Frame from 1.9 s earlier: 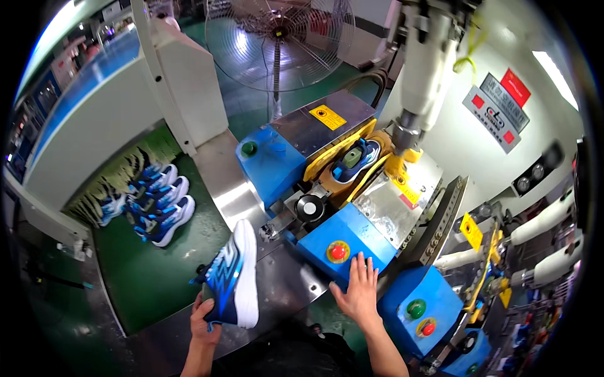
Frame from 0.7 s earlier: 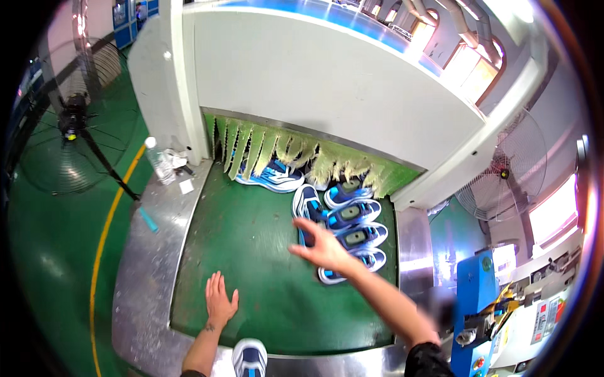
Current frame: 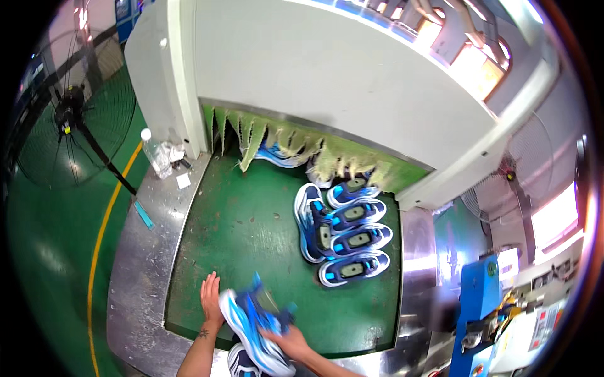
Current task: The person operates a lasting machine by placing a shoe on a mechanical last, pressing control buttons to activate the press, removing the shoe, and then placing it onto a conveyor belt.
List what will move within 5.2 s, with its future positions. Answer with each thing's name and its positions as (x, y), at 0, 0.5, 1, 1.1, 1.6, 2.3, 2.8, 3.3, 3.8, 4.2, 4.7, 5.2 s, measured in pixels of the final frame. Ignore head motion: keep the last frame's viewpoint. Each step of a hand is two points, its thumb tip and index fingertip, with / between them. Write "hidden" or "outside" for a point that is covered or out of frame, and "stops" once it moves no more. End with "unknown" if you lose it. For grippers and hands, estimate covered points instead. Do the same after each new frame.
blue and white sneaker: (242, 364) (242, 364) (242, 364) (242, 364) (242, 364) (242, 364) (242, 364) (242, 364) (242, 364) outside (295, 368) hidden
blue and white sneaker: (257, 330) outside hidden hidden hidden outside outside hidden hidden hidden hidden hidden
left hand: (231, 293)/(218, 279) outside/(388, 367) unknown
right hand: (263, 329)/(269, 322) outside unknown

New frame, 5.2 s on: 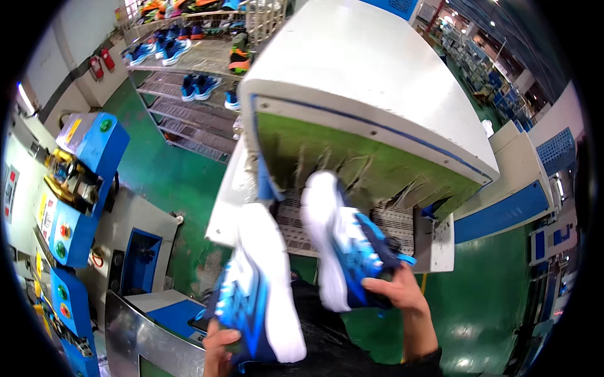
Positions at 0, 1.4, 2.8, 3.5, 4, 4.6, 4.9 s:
blue and white sneaker: (46, 284) (46, 284) (46, 284) (63, 265) (101, 359) (125, 367) (114, 364)
blue and white sneaker: outside outside (126, 350) (69, 279) (60, 268) (63, 262) (59, 251)
left hand: (234, 335)/(228, 298) outside (134, 368)/(133, 363) (58, 270)/(55, 273) outside outside outside
right hand: (360, 283)/(360, 252) (173, 361)/(164, 359) (123, 348)/(116, 337) (77, 287)/(83, 273) (48, 265)/(53, 268) (57, 270)/(55, 251) (73, 280)/(57, 268)

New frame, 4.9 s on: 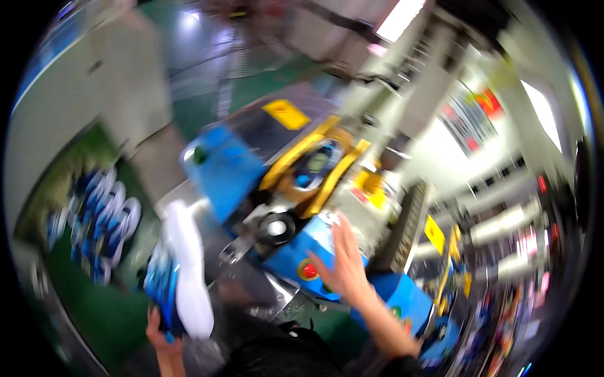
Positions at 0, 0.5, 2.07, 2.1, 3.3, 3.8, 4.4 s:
blue and white sneaker: (444, 278) (444, 278) (444, 278) (444, 278) (444, 278) (444, 278) (438, 313)
blue and white sneaker: (179, 273) (181, 347) (118, 351) stops
blue and white sneaker: hidden (79, 270) (105, 190) (105, 190) (202, 369) outside (424, 371)
left hand: (155, 310)/(160, 294) (170, 373)/(170, 365) (98, 306)/(89, 298) (97, 306)/(88, 299) outside/(213, 363) (437, 323)/(429, 293) (444, 320)/(435, 295)
right hand: (307, 257)/(325, 226) outside/(280, 368) (80, 188)/(90, 173) (80, 188)/(91, 174) outside outside outside

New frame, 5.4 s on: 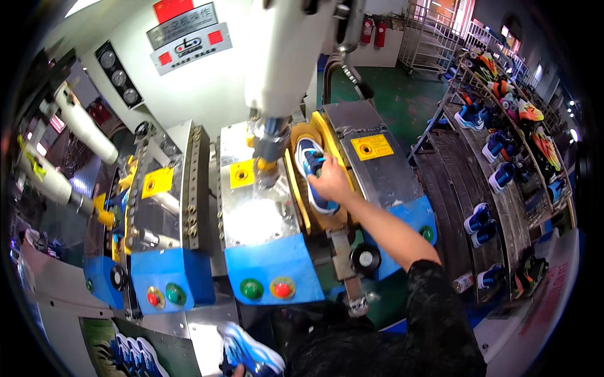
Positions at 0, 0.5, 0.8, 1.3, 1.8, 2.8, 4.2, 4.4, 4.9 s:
blue and white sneaker: (250, 352) (252, 353) outside outside outside hidden hidden hidden hidden
blue and white sneaker: (151, 358) (151, 358) (151, 358) (151, 358) (151, 358) hidden (152, 357) (163, 369) outside
left hand: (239, 368)/(245, 362) (243, 374)/(243, 364) outside outside outside unknown
right hand: (315, 178)/(328, 159) (224, 280)/(217, 262) (258, 365)/(252, 363) outside/(246, 372) outside unknown

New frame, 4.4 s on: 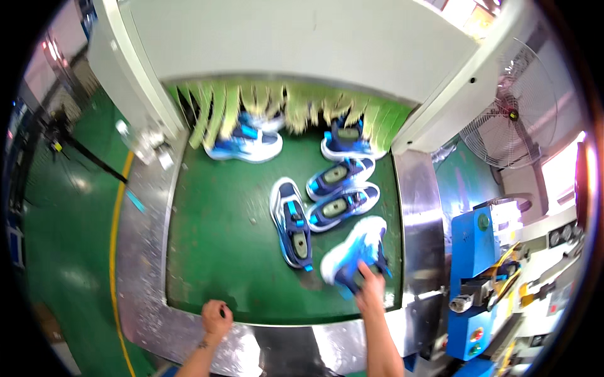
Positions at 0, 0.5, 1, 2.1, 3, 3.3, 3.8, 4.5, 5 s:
blue and white sneaker: (518, 279) (518, 279) (518, 279) (412, 246) (444, 329) (430, 367) (234, 361) (213, 330) (213, 330)
blue and white sneaker: (356, 253) outside (471, 372) (500, 268) (517, 273) stops
blue and white sneaker: (243, 146) (243, 146) (243, 146) (243, 146) (243, 146) (243, 146) (243, 146) (243, 146) (204, 207)
left hand: (224, 306)/(224, 304) outside/(393, 360) (477, 323)/(478, 297) (380, 264)/(372, 252) (411, 345)/(404, 327) outside/(383, 367) (224, 364)/(196, 354) (219, 255)/(206, 239) (220, 253)/(208, 236)
right hand: (361, 264)/(367, 256) outside outside (507, 264)/(506, 267) (462, 352)/(481, 339) outside/(485, 363) unknown

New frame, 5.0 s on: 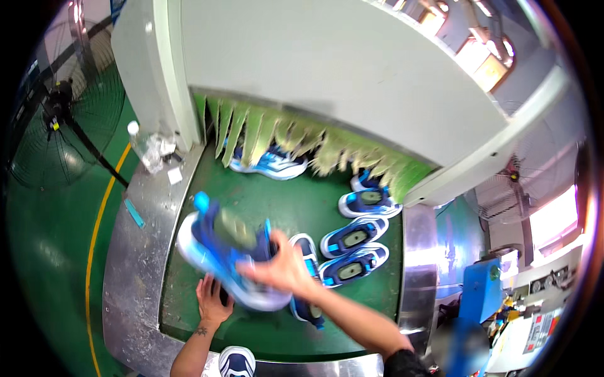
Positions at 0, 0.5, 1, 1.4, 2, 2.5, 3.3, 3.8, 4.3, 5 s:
blue and white sneaker: (237, 363) (237, 363) (237, 363) (237, 363) (237, 363) (237, 363) (237, 363) (237, 363) (237, 363) outside
blue and white sneaker: (234, 256) outside outside hidden hidden outside hidden hidden hidden hidden
left hand: (230, 294)/(220, 276) outside outside unknown
right hand: (242, 266)/(263, 235) outside unknown

